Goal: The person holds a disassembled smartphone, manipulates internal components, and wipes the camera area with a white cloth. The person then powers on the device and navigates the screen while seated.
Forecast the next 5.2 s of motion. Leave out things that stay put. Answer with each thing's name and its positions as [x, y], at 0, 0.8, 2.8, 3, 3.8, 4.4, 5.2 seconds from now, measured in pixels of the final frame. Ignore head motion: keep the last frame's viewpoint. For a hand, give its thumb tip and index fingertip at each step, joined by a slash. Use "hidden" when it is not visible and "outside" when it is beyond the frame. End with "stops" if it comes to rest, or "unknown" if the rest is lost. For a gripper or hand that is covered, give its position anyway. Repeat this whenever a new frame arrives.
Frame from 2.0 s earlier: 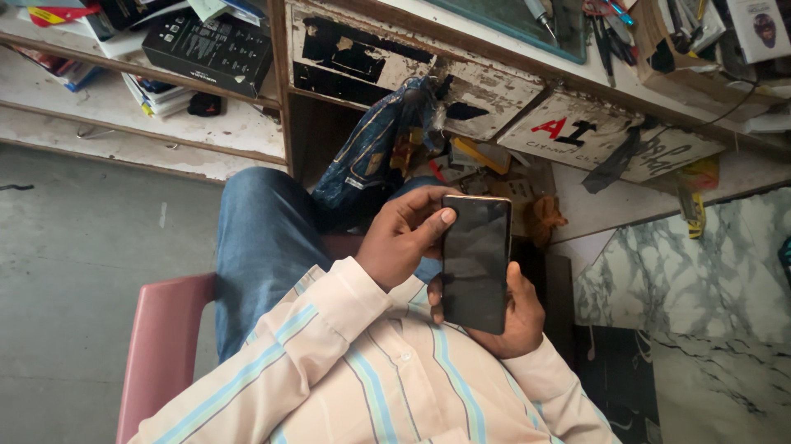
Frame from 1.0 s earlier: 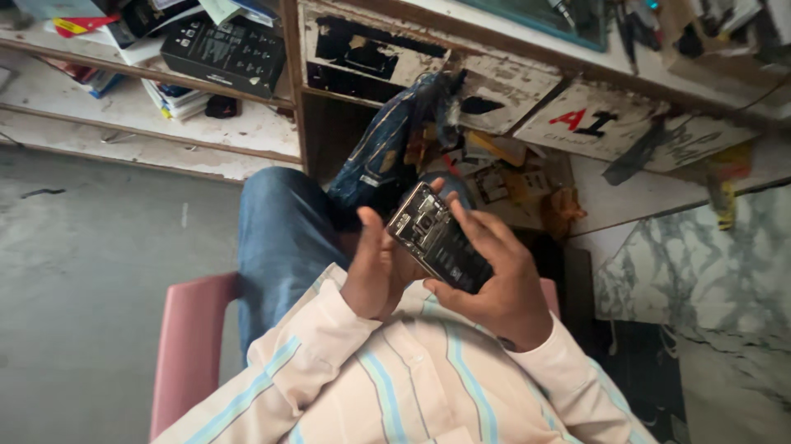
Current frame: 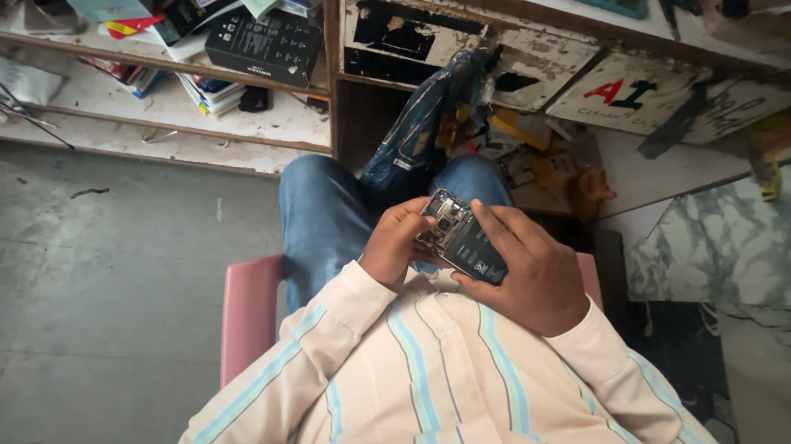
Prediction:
black smartphone with exposed back: [467, 241] [464, 225] [375, 197] [385, 208] [461, 253] [455, 260] [449, 258]
small white cloth: hidden hidden hidden hidden [508, 190] [502, 224] [508, 215]
left hand: [430, 219]/[453, 213] [454, 246]/[461, 181] [377, 179]/[377, 157] [389, 189]/[395, 164] [477, 242]/[487, 200] [470, 245]/[484, 213] [461, 231]/[475, 203]

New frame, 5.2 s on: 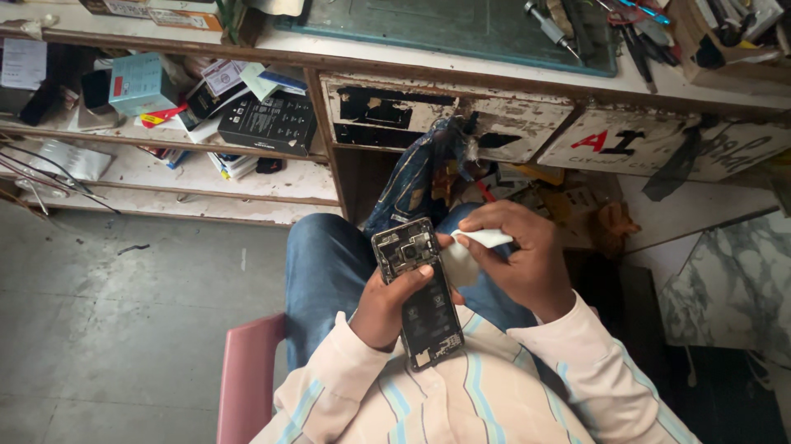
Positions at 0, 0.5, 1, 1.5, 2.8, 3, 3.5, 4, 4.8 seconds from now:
small white cloth: [470, 252] [462, 261] [461, 254] [494, 248] [415, 266] [418, 266] [425, 268] [424, 271] [421, 273]
left hand: [425, 269]/[444, 240] [416, 265]/[442, 239] [414, 267]/[438, 240] [376, 245]/[441, 239] [369, 260]/[438, 250] [369, 264]/[435, 246] [373, 259]/[442, 258] [376, 264]/[443, 259] [375, 263]/[436, 248]
right hand: [463, 239]/[470, 228] [456, 247]/[460, 235] [456, 243]/[451, 229] [488, 228]/[485, 224] [398, 265]/[399, 250] [399, 265]/[403, 249] [405, 267]/[408, 251] stops

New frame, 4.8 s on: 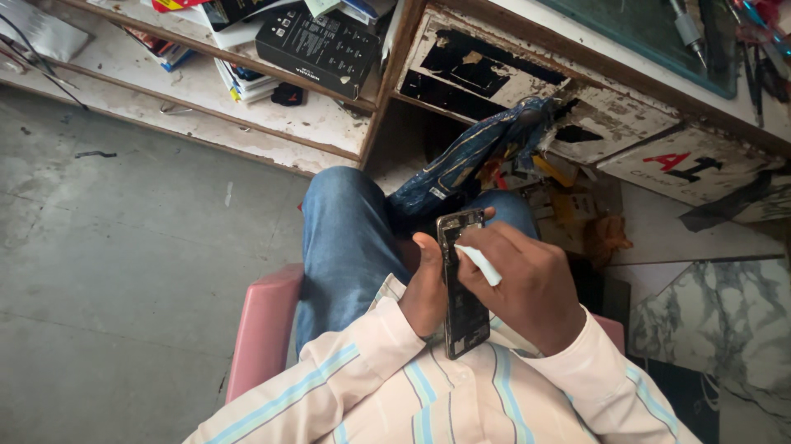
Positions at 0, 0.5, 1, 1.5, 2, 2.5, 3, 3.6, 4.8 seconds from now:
small white cloth: [481, 263] [523, 248] [504, 252] stops
left hand: [420, 239]/[477, 235] [404, 226]/[491, 214] [408, 231]/[489, 217] [412, 233]/[491, 222] [411, 234]/[489, 216] [411, 233]/[490, 215] [414, 229]/[491, 216] [414, 229]/[495, 224] [414, 231]/[490, 218]
right hand: [461, 257]/[465, 237] [500, 243]/[504, 228] [484, 247]/[489, 230] stops

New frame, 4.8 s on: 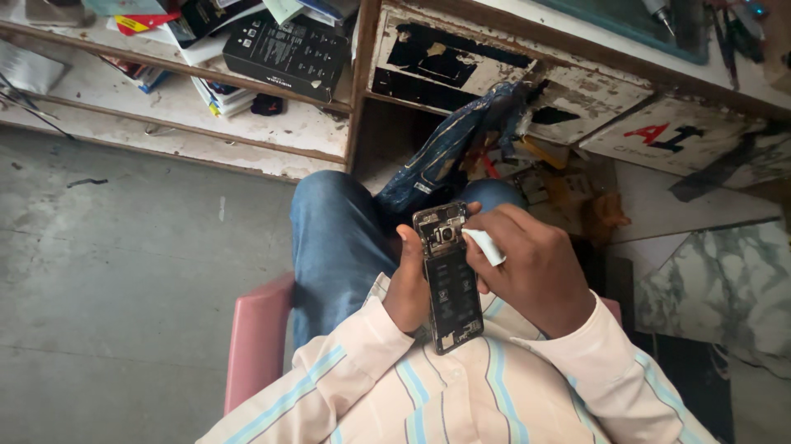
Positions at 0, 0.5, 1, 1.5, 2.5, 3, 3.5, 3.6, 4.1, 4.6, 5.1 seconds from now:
left hand: [393, 230]/[472, 210] [397, 234]/[469, 208] [401, 233]/[475, 232] [401, 230]/[479, 223] [405, 234]/[474, 213] [402, 235]/[472, 213] [400, 231]/[478, 268] [401, 232]/[477, 258] [401, 231]/[477, 261] [401, 228]/[477, 261] [403, 230]/[476, 240]
right hand: [468, 245]/[469, 226] [462, 248]/[466, 229] [463, 249]/[465, 225] [462, 249]/[464, 225] [465, 254]/[465, 226] [463, 256]/[465, 228] [466, 259]/[463, 228] [465, 257]/[463, 228] [468, 261]/[462, 227] [469, 263]/[463, 228] [472, 267]/[463, 229]

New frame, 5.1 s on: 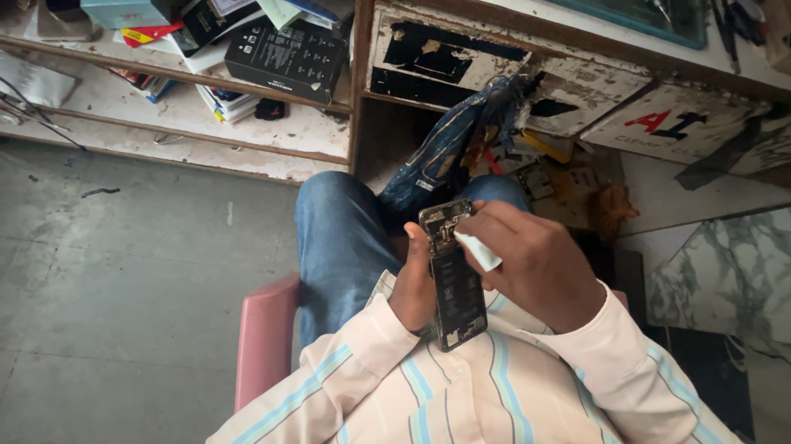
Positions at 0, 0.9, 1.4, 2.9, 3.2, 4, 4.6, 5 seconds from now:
black smartphone with exposed back: [455, 276] [449, 272] [449, 273] [424, 244] [449, 213] [524, 204] [520, 222] [526, 231]
small white cloth: [480, 250] [525, 252] [518, 261] hidden hidden hidden hidden hidden
left hand: [404, 225]/[478, 234] [389, 207]/[481, 203] [389, 206]/[483, 206] [368, 195]/[440, 188] [405, 168]/[459, 166] [493, 206]/[487, 158] [489, 205]/[489, 174] [488, 211]/[496, 175]
right hand: [473, 261]/[463, 223] [495, 240]/[500, 226] [486, 254]/[492, 237] outside [461, 237]/[482, 171] [575, 221]/[503, 201] [572, 239]/[498, 213] [573, 238]/[502, 217]

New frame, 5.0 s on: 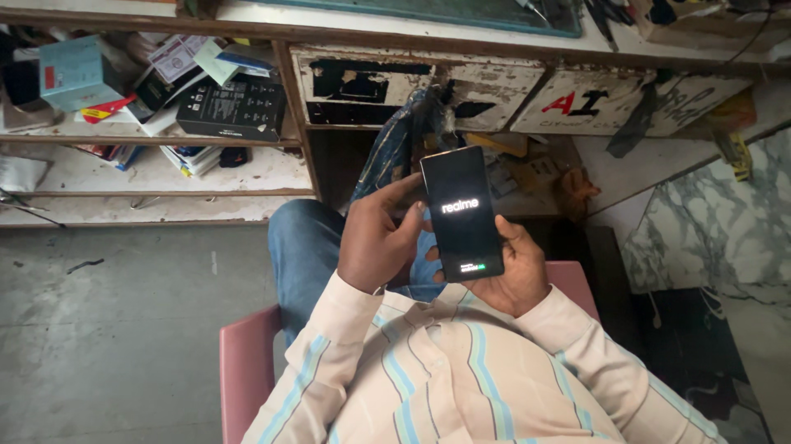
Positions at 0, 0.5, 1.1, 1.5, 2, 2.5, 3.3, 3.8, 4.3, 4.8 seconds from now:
black smartphone with exposed back: [462, 215] [470, 213] [467, 221] [462, 224] [455, 230] stops
left hand: [423, 203]/[426, 172] [436, 210]/[433, 171] [435, 212]/[430, 178] [441, 211]/[424, 168] [448, 206]/[416, 168] [427, 182]/[417, 182] [416, 180]/[419, 177] stops
right hand: [503, 213]/[444, 208] [515, 209]/[450, 204] [511, 221]/[446, 213] [507, 221]/[445, 215] [499, 227]/[444, 226] [492, 230]/[437, 222] [491, 234]/[439, 220] [496, 229]/[439, 222] [496, 228]/[441, 222] [454, 267]/[452, 204]

